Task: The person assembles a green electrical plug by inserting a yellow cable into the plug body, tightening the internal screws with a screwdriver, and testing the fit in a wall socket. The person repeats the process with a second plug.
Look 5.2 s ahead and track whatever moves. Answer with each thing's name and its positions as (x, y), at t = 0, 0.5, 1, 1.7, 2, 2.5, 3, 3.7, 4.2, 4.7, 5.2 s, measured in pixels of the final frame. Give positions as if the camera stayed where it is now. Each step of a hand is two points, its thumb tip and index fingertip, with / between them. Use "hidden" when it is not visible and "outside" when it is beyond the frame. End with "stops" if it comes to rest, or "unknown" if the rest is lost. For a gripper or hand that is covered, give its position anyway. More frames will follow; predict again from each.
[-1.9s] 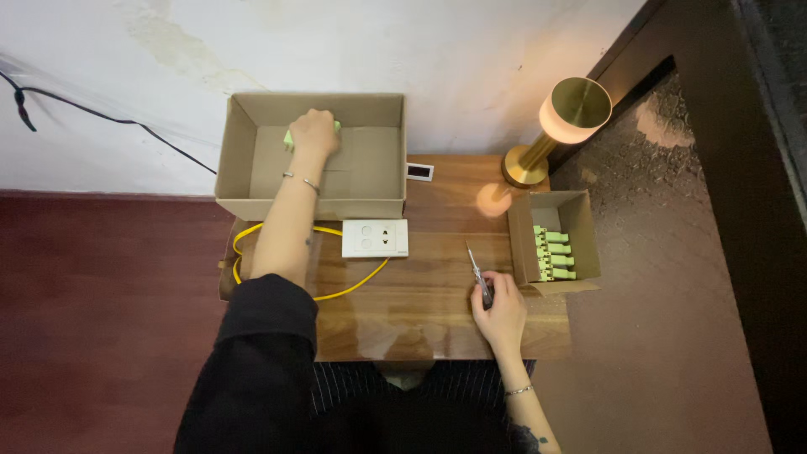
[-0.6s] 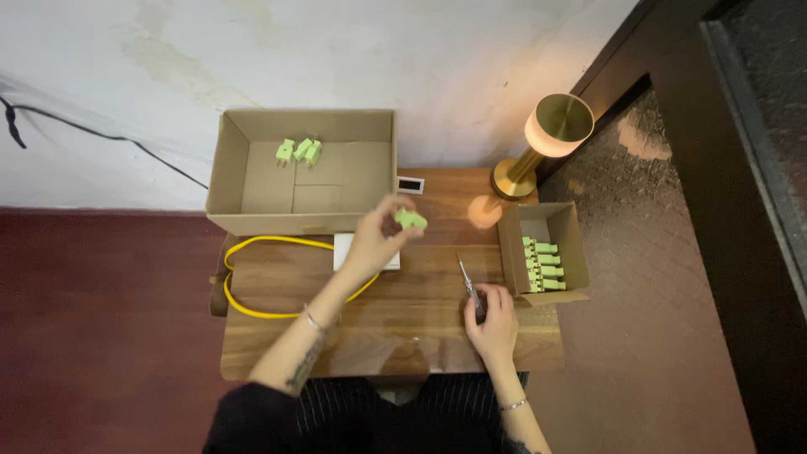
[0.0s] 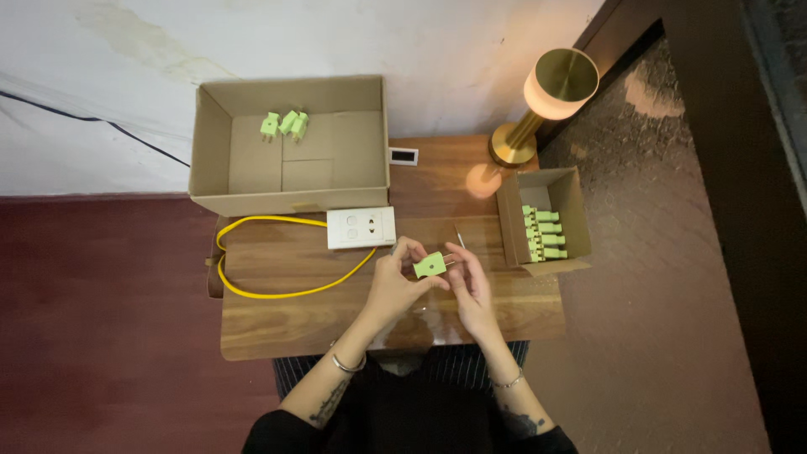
clear-handled screwdriver: (462, 243) (462, 243) (462, 243) (462, 243) (446, 240) (429, 229) (353, 207) (337, 193) (362, 188) (389, 198) (368, 190)
left hand: (450, 285)/(425, 259) (434, 286)/(428, 266) (433, 289)/(430, 266) (426, 278)/(414, 267) stops
right hand: (455, 268)/(450, 243) (445, 272)/(447, 250) (445, 272)/(445, 247) (468, 275)/(477, 264) (464, 274)/(480, 269) (475, 267)/(481, 262) (453, 261)/(453, 256) (434, 263)/(438, 256) (429, 259)/(435, 255) (424, 261)/(426, 257) (427, 263)/(422, 266)

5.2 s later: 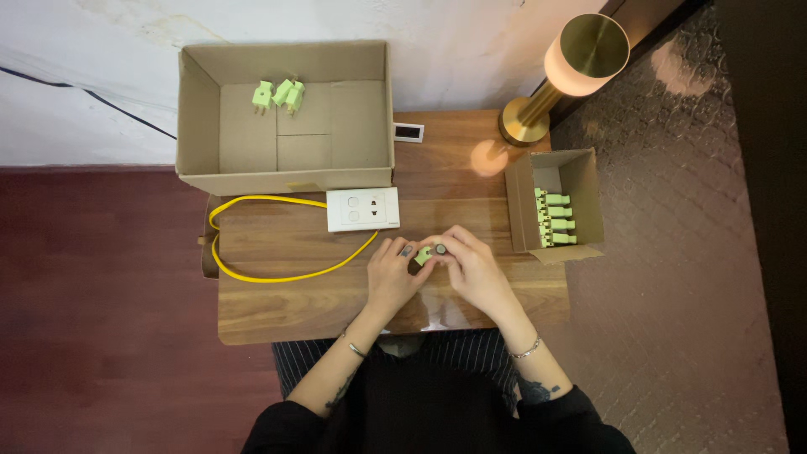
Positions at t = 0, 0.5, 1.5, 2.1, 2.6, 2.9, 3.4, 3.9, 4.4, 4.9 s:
clear-handled screwdriver: (436, 251) (445, 247) (447, 245) (451, 244) (447, 245) stops
right hand: (435, 250)/(429, 254) (447, 249)/(437, 234) (446, 243)/(436, 226) (438, 240)/(444, 222) (433, 241)/(437, 224) (427, 243)/(437, 224) (431, 250)/(430, 242) (436, 250)/(443, 238) (453, 240)/(436, 233) (437, 250)/(446, 240)

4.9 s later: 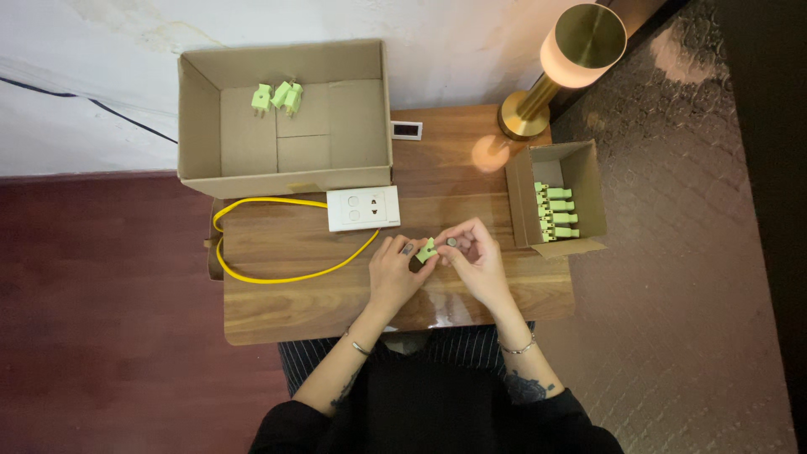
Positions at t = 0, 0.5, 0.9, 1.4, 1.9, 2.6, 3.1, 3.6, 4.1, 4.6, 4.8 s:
right hand: (438, 247)/(448, 236) (454, 238)/(437, 233) (437, 248)/(446, 235) (453, 238)/(438, 229) (450, 238)/(439, 234) (449, 238)/(439, 232) (434, 250)/(444, 235) (455, 239)/(440, 226) (445, 242)/(443, 234) (431, 256)/(439, 219) (433, 251)/(443, 235)

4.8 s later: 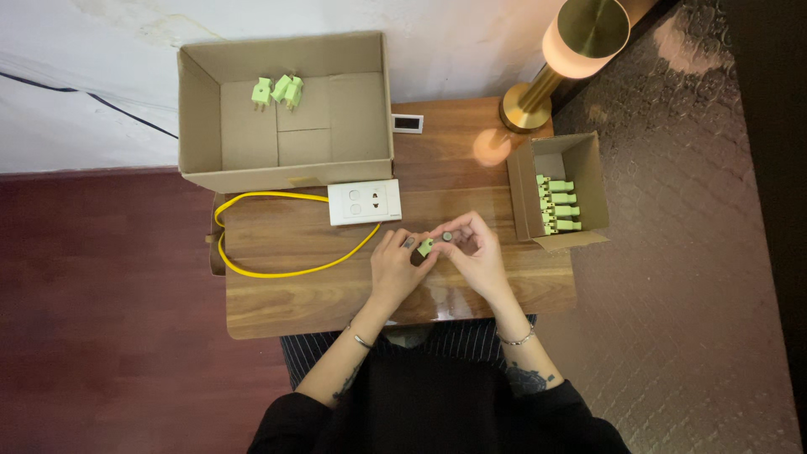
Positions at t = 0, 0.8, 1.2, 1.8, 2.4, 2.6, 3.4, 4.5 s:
right hand: (434, 244)/(444, 228) (439, 235)/(441, 217) (440, 234)/(440, 218) (437, 248)/(445, 230) (452, 232)/(435, 222) (441, 243)/(436, 218) (439, 234)/(439, 221) (448, 235)/(438, 225)

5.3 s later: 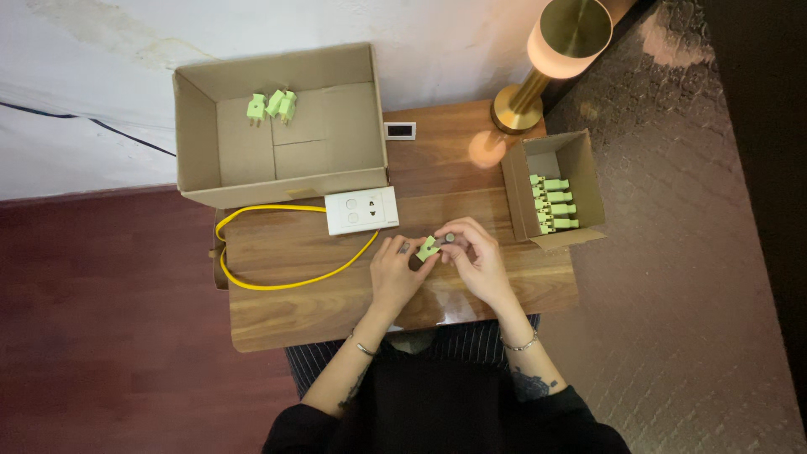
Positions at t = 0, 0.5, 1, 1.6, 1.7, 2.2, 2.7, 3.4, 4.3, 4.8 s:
clear-handled screwdriver: (444, 241) (449, 242) (449, 243) (450, 248) (449, 247) (474, 251) (493, 249) (483, 246) stops
left hand: (434, 258)/(424, 244) (435, 259)/(425, 243) (436, 259)/(425, 244) (434, 259)/(426, 244) (435, 260)/(426, 243) (435, 258)/(426, 244) (426, 267)/(414, 253) (425, 271)/(422, 247) stops
right hand: (446, 242)/(438, 233) (438, 245)/(443, 235) (447, 238)/(431, 230) (434, 247)/(439, 238) (439, 245)/(437, 236) (471, 245)/(471, 235) (493, 264)/(498, 261) (473, 266)/(470, 260) (435, 273)/(432, 251) (434, 274)/(431, 251)

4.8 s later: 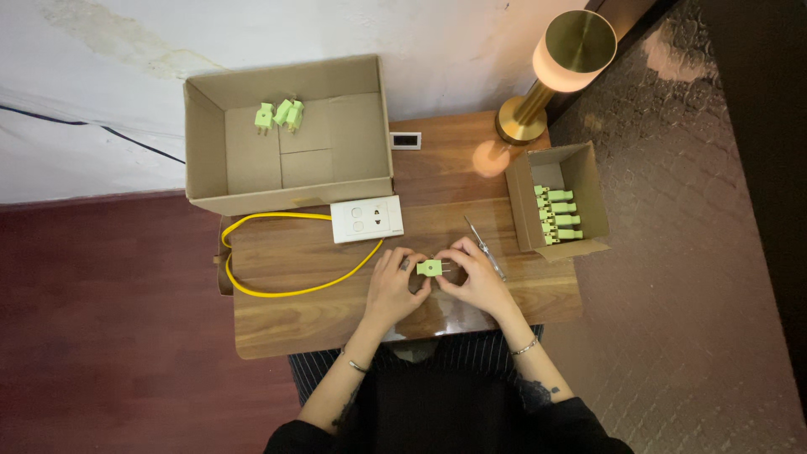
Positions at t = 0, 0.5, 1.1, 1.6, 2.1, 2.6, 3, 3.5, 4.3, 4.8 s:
green plug cover: (430, 267) (441, 241) (434, 246) (432, 246) (441, 228) (432, 238) stops
brass plug prong: hidden hidden hidden hidden (443, 266) (444, 265) (444, 264) (442, 250) stops
brass plug prong: hidden hidden hidden hidden (444, 272) (444, 271) (445, 270) (445, 270) (443, 270) (441, 254)
right hand: (439, 282)/(436, 259) (446, 257)/(450, 237) (443, 254)/(435, 243) (440, 256)/(432, 245) (449, 243)/(441, 231) (451, 260)/(446, 257) (451, 265)/(446, 263) (452, 255)/(449, 253) (448, 271)/(446, 270) (449, 256)/(447, 253)

